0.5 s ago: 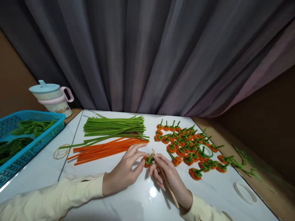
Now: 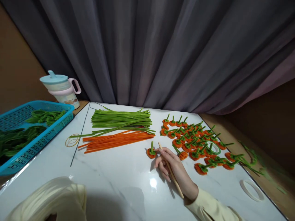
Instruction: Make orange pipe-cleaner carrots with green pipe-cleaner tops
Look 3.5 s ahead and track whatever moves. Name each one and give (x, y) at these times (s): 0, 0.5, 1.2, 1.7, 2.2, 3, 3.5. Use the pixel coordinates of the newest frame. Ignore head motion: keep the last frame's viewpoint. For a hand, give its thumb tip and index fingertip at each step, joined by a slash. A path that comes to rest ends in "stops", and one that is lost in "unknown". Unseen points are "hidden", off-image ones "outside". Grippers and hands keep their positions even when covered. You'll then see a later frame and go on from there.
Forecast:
thin wooden stick: (171, 171) (174, 178) (173, 169) (170, 173) (171, 173) (172, 174) (172, 176)
right hand: (162, 148)/(157, 152) (161, 149)/(157, 153) (165, 149)/(160, 154) (162, 151)/(151, 149) (161, 153)/(151, 148) (163, 151)/(149, 152) (161, 153)/(149, 149)

